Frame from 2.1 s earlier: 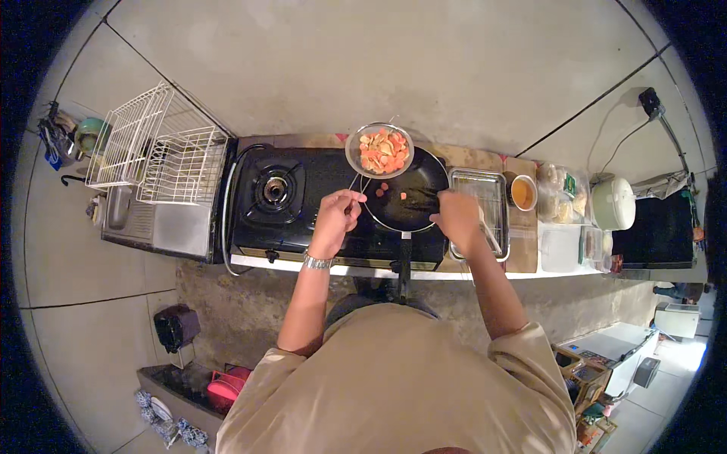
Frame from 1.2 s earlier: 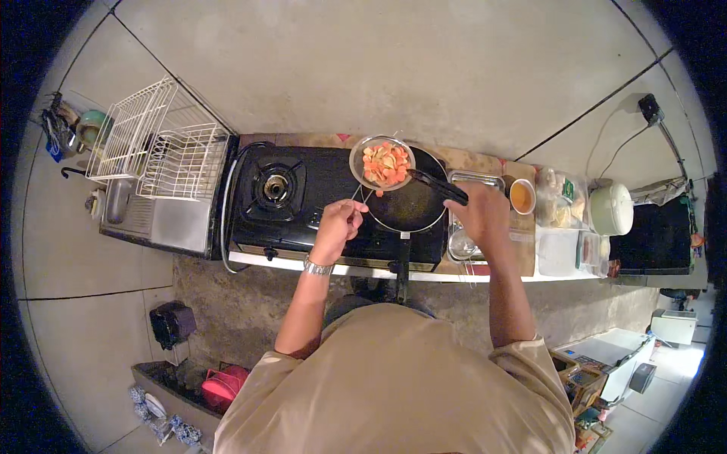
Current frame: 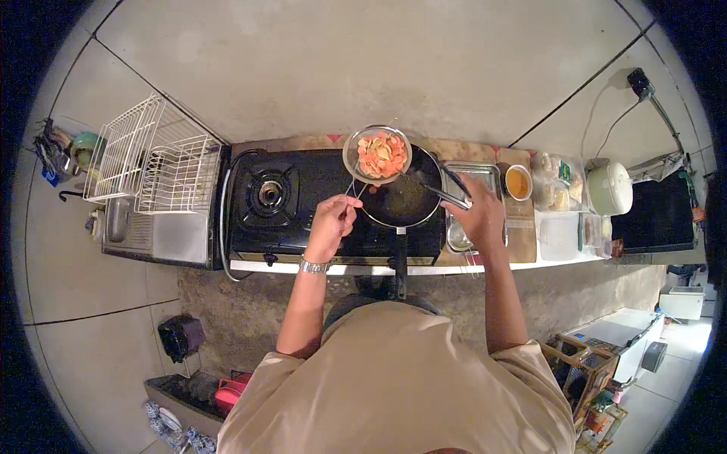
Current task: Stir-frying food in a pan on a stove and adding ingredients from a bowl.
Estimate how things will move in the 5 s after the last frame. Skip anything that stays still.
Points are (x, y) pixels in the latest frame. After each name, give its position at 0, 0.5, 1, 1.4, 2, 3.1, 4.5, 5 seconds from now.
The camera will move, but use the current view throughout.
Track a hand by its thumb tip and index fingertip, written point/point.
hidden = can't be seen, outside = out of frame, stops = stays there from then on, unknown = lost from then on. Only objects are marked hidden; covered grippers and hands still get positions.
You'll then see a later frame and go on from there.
mesh strainer with orange food slices: (377, 154) (367, 146) (365, 147) (364, 147) (364, 148) (442, 178) (503, 191) (503, 191)
black kitchen tongs: (448, 187) (395, 195) (395, 191) (398, 192) (403, 191) (490, 187) (521, 238) (512, 240)
right hand: (446, 204)/(463, 174) (406, 213)/(415, 195) (401, 206)/(410, 193) (407, 209)/(416, 198) (410, 206)/(419, 196) (499, 208)/(506, 189) (528, 241)/(527, 245) (519, 262)/(525, 250)

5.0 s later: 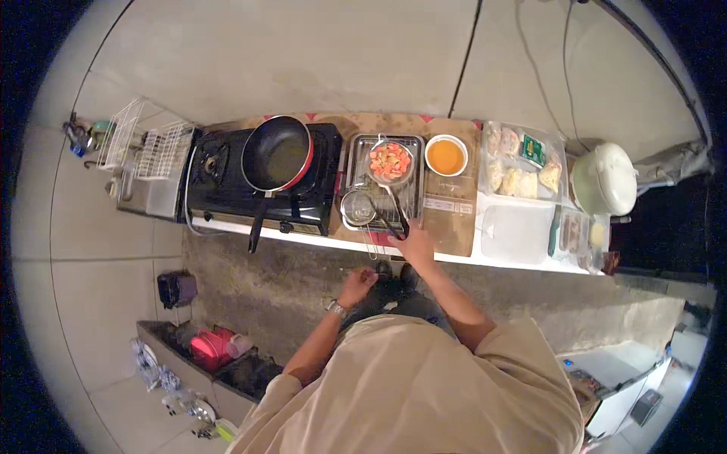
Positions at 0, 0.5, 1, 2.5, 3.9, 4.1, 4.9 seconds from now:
black kitchen tongs: (398, 216) (399, 209) (402, 202) (375, 213) stops
cream-colored spoon: (392, 199) (392, 199) (392, 199) (392, 199) (389, 201) (392, 205) (425, 229)
clear plastic bowl: (591, 262) (591, 262) (591, 262) (609, 262) (330, 239) (316, 234) (326, 250)
left hand: (375, 276)/(373, 272) (371, 259)/(373, 255) (363, 239)/(365, 239) (542, 244)/(552, 248) (355, 235)/(375, 237) (348, 232)/(365, 234) (314, 244)/(337, 234)
right hand: (389, 239)/(408, 229) (392, 226)/(416, 218) (404, 221)/(424, 212) (553, 271)/(570, 241) (395, 222)/(400, 216) (401, 230)/(408, 226) (441, 245)/(441, 243)

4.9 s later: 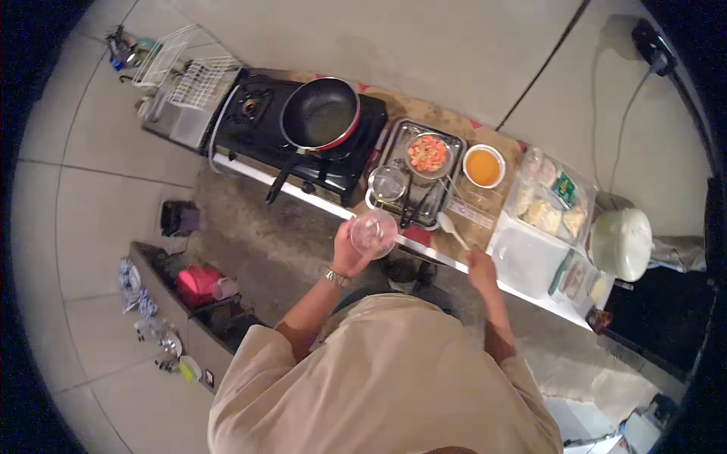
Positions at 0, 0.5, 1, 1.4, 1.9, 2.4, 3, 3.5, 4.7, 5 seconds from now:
cream-colored spoon: (454, 233) (313, 151) (232, 132) (203, 162) (206, 168) (265, 101) (294, 89) (314, 112) (249, 114) (236, 120)
clear plastic bowl: (374, 233) (293, 149) (191, 124) (142, 115) (142, 107) (243, 88) (254, 91) (243, 95) (246, 107) (238, 109)
left hand: (350, 217)/(375, 214) (278, 120)/(322, 125) (216, 100)/(254, 105) (172, 108)/(218, 107) (163, 107)/(216, 109) (246, 78)/(271, 78) (255, 78)/(279, 81) (241, 84)/(269, 84) (246, 91)/(275, 96) (234, 96)/(266, 96)
right hand: (469, 254)/(468, 252) (400, 165)/(377, 148) (289, 126)/(269, 113) (218, 161)/(223, 136) (221, 153)/(233, 130) (292, 106)/(295, 112) (322, 99)/(319, 106) (339, 131)/(342, 125) (282, 113)/(286, 113) (272, 122)/(277, 124)

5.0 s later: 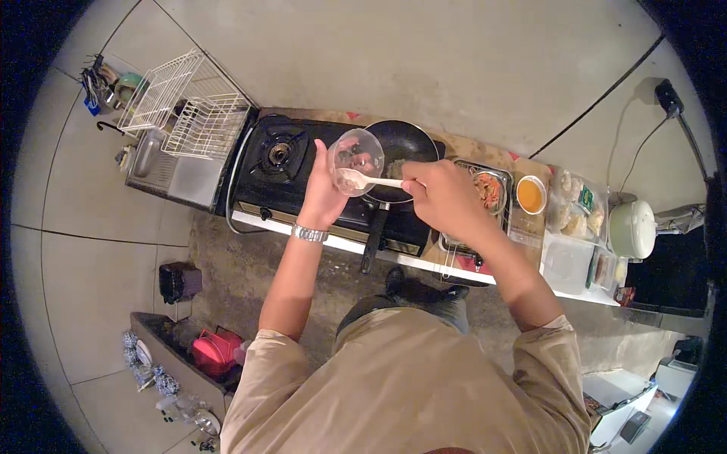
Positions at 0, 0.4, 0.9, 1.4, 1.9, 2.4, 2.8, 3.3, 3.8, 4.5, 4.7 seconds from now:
cream-colored spoon: (371, 180) (391, 147) (414, 129) (413, 149) (416, 147) (402, 165) (402, 177) (385, 166) (402, 160) (413, 167) (417, 170)
clear plastic bowl: (356, 162) (360, 153) (378, 131) (392, 138) (401, 136) (348, 136) (314, 202) (333, 261) (369, 285) (461, 288) (480, 290)
left hand: (317, 140)/(358, 143) (330, 130)/(364, 134) (387, 112)/(381, 113) (407, 126)/(388, 119) (415, 130)/(397, 122) (322, 126)/(342, 123) (295, 213)/(311, 194) (312, 276)/(325, 256) (376, 302)/(365, 280) (475, 309)/(456, 286) (497, 310)/(475, 289)
right hand: (411, 183)/(418, 185) (423, 160)/(426, 161) (443, 146)/(441, 137) (441, 159)/(438, 151) (444, 159)/(446, 156) (428, 177)/(428, 177) (421, 173)/(420, 173) (409, 172)/(409, 170) (422, 168)/(424, 168) (458, 182)/(455, 176) (471, 195)/(468, 187)

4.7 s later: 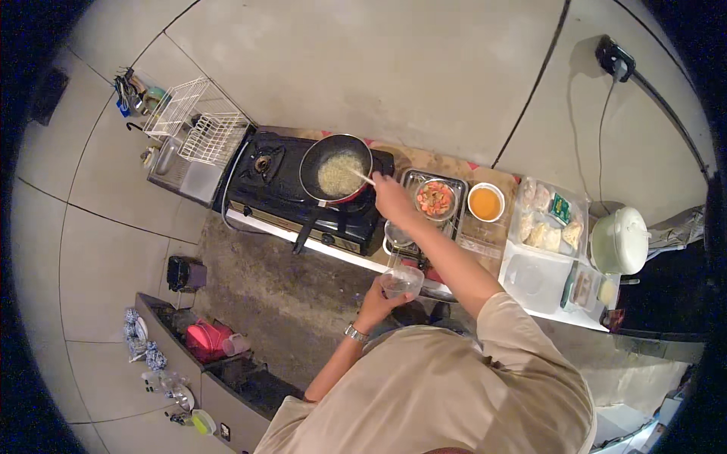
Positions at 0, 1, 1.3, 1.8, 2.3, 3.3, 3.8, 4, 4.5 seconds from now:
cream-colored spoon: (359, 175) (505, 243) (490, 264) (501, 266) stops
clear plastic bowl: (403, 281) (482, 254) (491, 250) stops
round plastic tub of minced yellow food: (608, 292) (608, 292) (608, 292) (609, 281) (609, 288) (468, 297) (468, 299) (468, 299) (473, 295)
clear round plastic lid: hidden (615, 284) (615, 284) (619, 282) (617, 287) (474, 295) (472, 298) (471, 297) (477, 291)
left hand: (408, 297)/(393, 277) (497, 275)/(486, 252) (489, 285)/(484, 269) (481, 302)/(479, 299) (496, 306)/(494, 303) (467, 282)/(480, 279) (464, 285)/(477, 282) (463, 286)/(476, 281) (457, 284)/(466, 272)
right hand: (380, 188)/(378, 182) (538, 268)/(536, 267) (524, 281)/(523, 279) (615, 287)/(624, 290) (612, 289)/(630, 287) (486, 292)/(490, 273) (482, 294)/(486, 277) (469, 291)/(477, 276) (449, 296)/(452, 282)

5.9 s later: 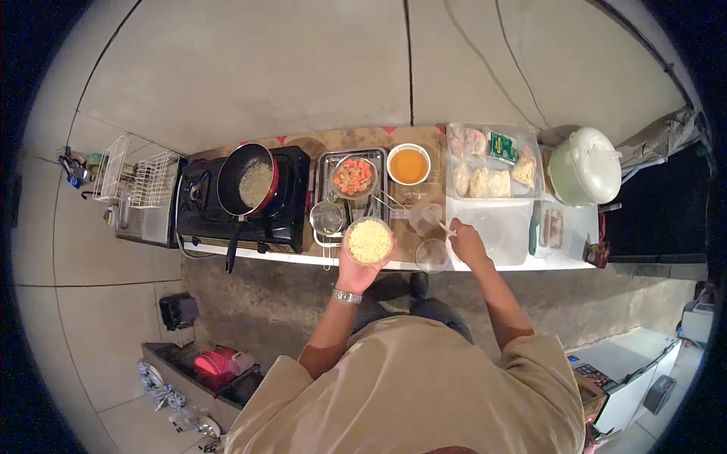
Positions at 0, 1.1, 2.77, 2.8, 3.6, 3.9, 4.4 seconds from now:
cream-colored spoon: (442, 225) (191, 194) (419, 220) (421, 221) (421, 206) (413, 212) (309, 239)
round plastic tub of minced yellow food: (368, 241) (178, 216) (191, 198) (194, 204) (329, 247) (320, 246) (208, 204)
left hand: (351, 230)/(377, 225) (162, 213)/(180, 201) (164, 198)/(192, 183) (168, 202)/(197, 187) (301, 237)/(333, 231) (289, 241)/(318, 228) (191, 204)/(209, 187)
right hand: (454, 238)/(454, 229) (186, 183)/(192, 179) (425, 233)/(425, 229) (431, 238)/(431, 235) (430, 232)/(438, 220) (425, 220)/(431, 211) (202, 207)/(198, 192)

